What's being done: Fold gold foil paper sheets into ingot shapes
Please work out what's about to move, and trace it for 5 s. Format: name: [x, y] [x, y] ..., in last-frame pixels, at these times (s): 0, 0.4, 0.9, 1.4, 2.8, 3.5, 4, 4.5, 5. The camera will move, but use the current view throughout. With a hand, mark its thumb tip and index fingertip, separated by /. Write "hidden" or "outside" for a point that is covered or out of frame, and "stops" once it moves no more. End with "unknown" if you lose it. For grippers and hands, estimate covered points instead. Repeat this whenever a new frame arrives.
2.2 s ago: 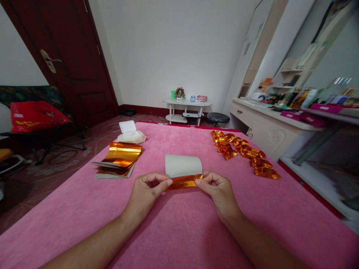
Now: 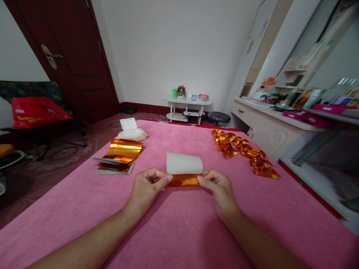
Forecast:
gold foil paper sheet with grey backing: [185, 170] [183, 173] [183, 176] [183, 175] [185, 178] [183, 177] [186, 162] [180, 160] [183, 161]
left hand: [172, 177]/[168, 181] [174, 179]/[167, 178] [171, 184]/[176, 184] [180, 188]/[180, 187] [174, 191]/[178, 186] [174, 193]/[177, 186] [176, 172]/[169, 156] [179, 170]/[181, 172] [177, 169]/[179, 170]
right hand: [199, 177]/[205, 185] [196, 180]/[202, 186] [198, 185]/[193, 185] [196, 190]/[186, 192] [172, 220]/[175, 190] [187, 173]/[191, 171] [192, 168]/[195, 157] [185, 171]/[183, 166] [187, 170]/[185, 167]

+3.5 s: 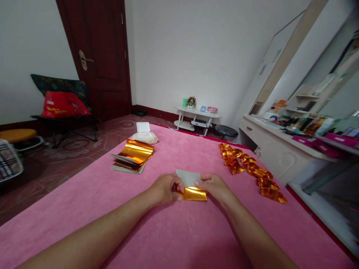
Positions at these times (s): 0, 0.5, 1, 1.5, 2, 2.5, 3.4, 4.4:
gold foil paper sheet with grey backing: [190, 185] [195, 171] [190, 168] [194, 170] [194, 172] [192, 169] [202, 172] [188, 171]
left hand: [180, 199]/[183, 193] [185, 178]/[179, 162] [189, 177]/[190, 179] [188, 176]/[188, 178] [186, 173]/[185, 178] [200, 187]/[196, 191] [193, 178]/[189, 197] [193, 180]/[192, 178]
right hand: [195, 182]/[198, 180] [201, 177]/[204, 167] [195, 179]/[193, 174] [197, 178]/[194, 176] [201, 177]/[195, 176] [201, 178]/[196, 182] [192, 181]/[191, 195] [197, 180]/[194, 186]

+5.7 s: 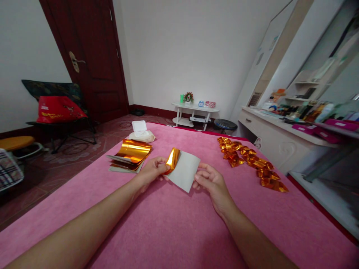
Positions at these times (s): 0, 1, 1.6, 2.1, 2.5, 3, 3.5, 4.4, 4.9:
gold foil paper sheet with grey backing: [182, 169] [181, 172] [179, 168] [186, 165] [189, 168] [188, 170] [187, 176] [184, 203] [178, 180]
left hand: [173, 167]/[170, 166] [175, 164]/[172, 168] [175, 165]/[174, 164] [177, 168]/[175, 166] [177, 174]/[187, 172] [180, 167]/[181, 179] [181, 167]/[181, 175] [186, 179]/[185, 187] [168, 159]/[165, 169]
right hand: [195, 174]/[196, 167] [208, 164]/[202, 163] [192, 176]/[192, 178] [199, 170]/[203, 164] [202, 170]/[208, 167] [204, 168]/[201, 166] [196, 171]/[194, 172] [189, 182]/[186, 185] [196, 172]/[196, 178]

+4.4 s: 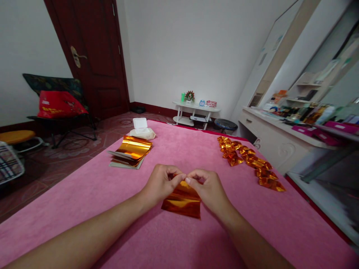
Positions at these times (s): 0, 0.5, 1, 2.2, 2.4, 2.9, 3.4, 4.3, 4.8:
gold foil paper sheet with grey backing: [183, 199] [177, 176] [186, 180] [184, 180] [185, 183] [185, 182] [186, 178] stops
left hand: [186, 176]/[184, 183] [169, 156]/[165, 166] [173, 159]/[173, 156] [181, 175]/[181, 167] [183, 177]/[183, 169] [183, 176]/[183, 170] [181, 175]/[182, 172] [179, 170]/[181, 169] [178, 171]/[178, 169]
right hand: [188, 178]/[185, 181] [196, 170]/[195, 175] [199, 168]/[196, 170] [195, 175]/[193, 164] [192, 179]/[189, 167] [192, 177]/[190, 168] [195, 173]/[193, 171] [197, 170]/[195, 168] [193, 175]/[194, 166]

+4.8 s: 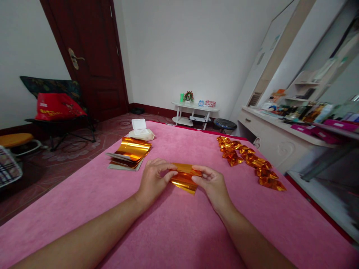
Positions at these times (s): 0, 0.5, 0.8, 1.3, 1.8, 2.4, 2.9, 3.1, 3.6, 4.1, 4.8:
right hand: [192, 176]/[193, 167] [196, 174]/[193, 171] [195, 174]/[193, 171] [197, 172]/[198, 172] [198, 171]/[199, 171] [199, 171]/[200, 172] [199, 172]/[197, 172] [201, 171]/[201, 172] [203, 169]/[205, 169] stops

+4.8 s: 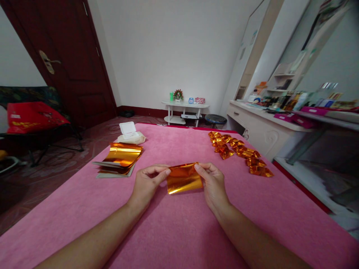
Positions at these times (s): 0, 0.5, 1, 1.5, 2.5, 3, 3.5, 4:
gold foil paper sheet with grey backing: [184, 179] [185, 180] [185, 180] [185, 181] [185, 180] [185, 188] [189, 191] [190, 191]
left hand: [170, 171]/[171, 171] [171, 172]/[171, 173] [172, 172]/[170, 173] [171, 172]/[170, 174] [171, 172]/[169, 175] [172, 179]/[170, 178] [170, 192]/[178, 196] [176, 195]/[183, 189]
right hand: [197, 165]/[199, 167] [198, 164]/[200, 166] [198, 165]/[203, 164] [198, 166]/[204, 164] [198, 165]/[205, 165] [193, 169]/[199, 171] [193, 176]/[197, 176] [193, 177]/[195, 177]

